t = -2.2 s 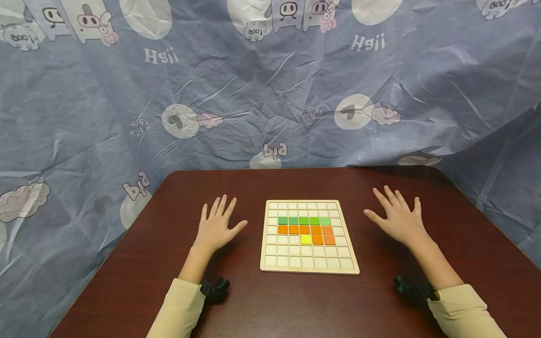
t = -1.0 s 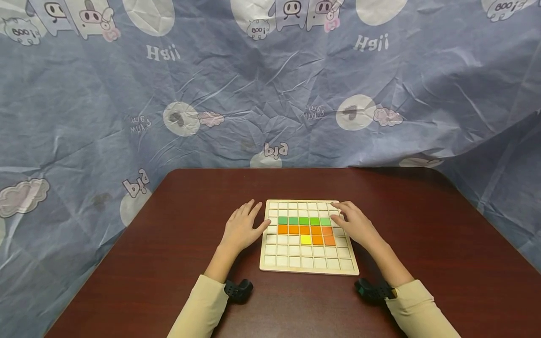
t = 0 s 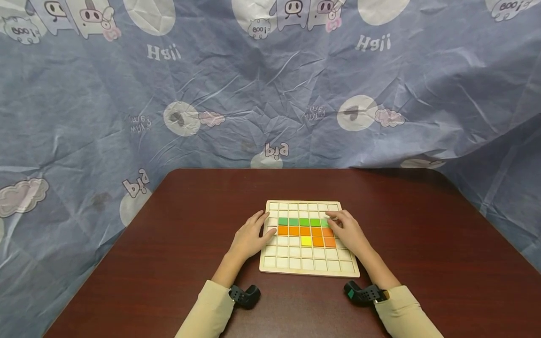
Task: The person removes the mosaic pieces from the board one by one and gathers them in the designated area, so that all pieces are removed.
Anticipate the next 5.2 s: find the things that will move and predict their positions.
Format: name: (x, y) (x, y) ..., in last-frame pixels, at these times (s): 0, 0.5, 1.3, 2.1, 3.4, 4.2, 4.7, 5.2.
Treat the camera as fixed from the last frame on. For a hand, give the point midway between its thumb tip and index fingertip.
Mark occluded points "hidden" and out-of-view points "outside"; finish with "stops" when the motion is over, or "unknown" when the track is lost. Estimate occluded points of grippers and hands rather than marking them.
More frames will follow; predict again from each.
pale green square tile: (325, 223) (325, 223) (325, 223) (326, 222) (351, 220) (349, 223) stops
right hand: (332, 217) (331, 220) (332, 221) (333, 221) (357, 215) (355, 219) (356, 220) (357, 215)

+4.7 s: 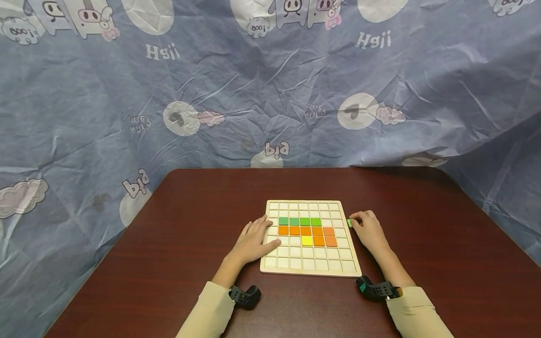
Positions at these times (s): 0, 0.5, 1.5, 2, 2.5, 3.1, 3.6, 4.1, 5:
lime green square tile: (316, 222) (316, 222) (316, 222) (315, 222) (316, 221) (318, 221) (332, 219) (358, 219) (364, 222)
right hand: (357, 219) (358, 214) (323, 217) (322, 220) (322, 220) (324, 218) (339, 215) (365, 214) (372, 219)

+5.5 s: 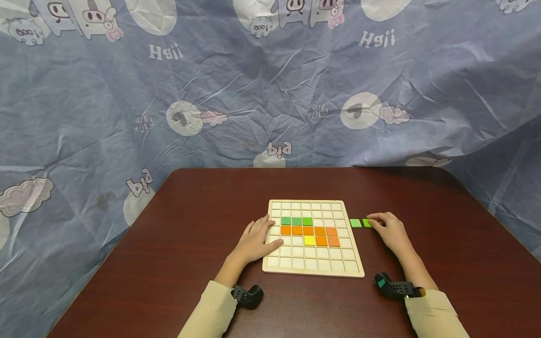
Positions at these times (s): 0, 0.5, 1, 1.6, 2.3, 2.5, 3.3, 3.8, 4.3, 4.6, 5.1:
lime green square tile: (307, 222) (307, 222) (307, 222) (307, 222) (307, 222) (307, 222) (307, 221) (308, 221) (309, 221) (309, 220) (322, 213)
right hand: (375, 218) (377, 216) (368, 213) (343, 215) (319, 219) (316, 219) (315, 220) (315, 220) (316, 221) (316, 218) (328, 209)

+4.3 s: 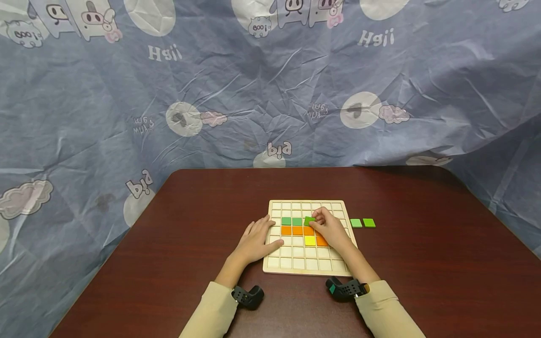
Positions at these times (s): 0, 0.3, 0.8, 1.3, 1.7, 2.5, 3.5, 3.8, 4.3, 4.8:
lime green square tile: (309, 222) (309, 221) (322, 213) (353, 212) (377, 213) (383, 221) stops
right hand: (317, 221) (316, 218) (328, 209) (360, 208) (384, 208) (389, 218) (394, 215) (393, 212) (382, 211) (363, 210)

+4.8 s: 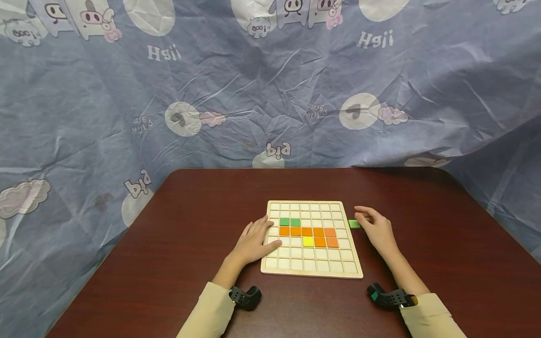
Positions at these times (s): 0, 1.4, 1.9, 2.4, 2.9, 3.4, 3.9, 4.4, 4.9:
sea green square tile: (295, 223) (295, 223) (295, 223) (295, 222) (295, 221) (295, 222) (296, 222) (301, 215) (310, 216)
right hand: (361, 211) (308, 216) (303, 218) (301, 221) (303, 221) (303, 221) (304, 222) (308, 213) (317, 212)

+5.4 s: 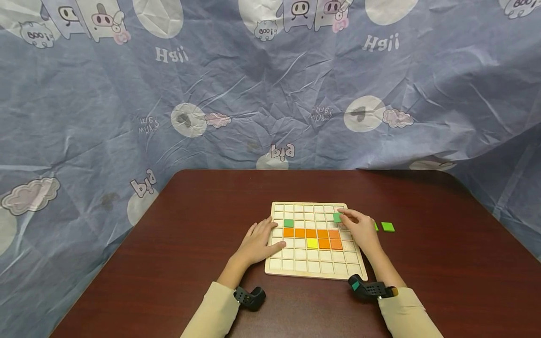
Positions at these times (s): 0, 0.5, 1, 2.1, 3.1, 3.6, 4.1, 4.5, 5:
sea green square tile: (337, 218) (361, 218) (387, 219) (400, 224) stops
right hand: (345, 212) (370, 213) (396, 213) (408, 221) (410, 221) (409, 212) (388, 210) (362, 211) (330, 218)

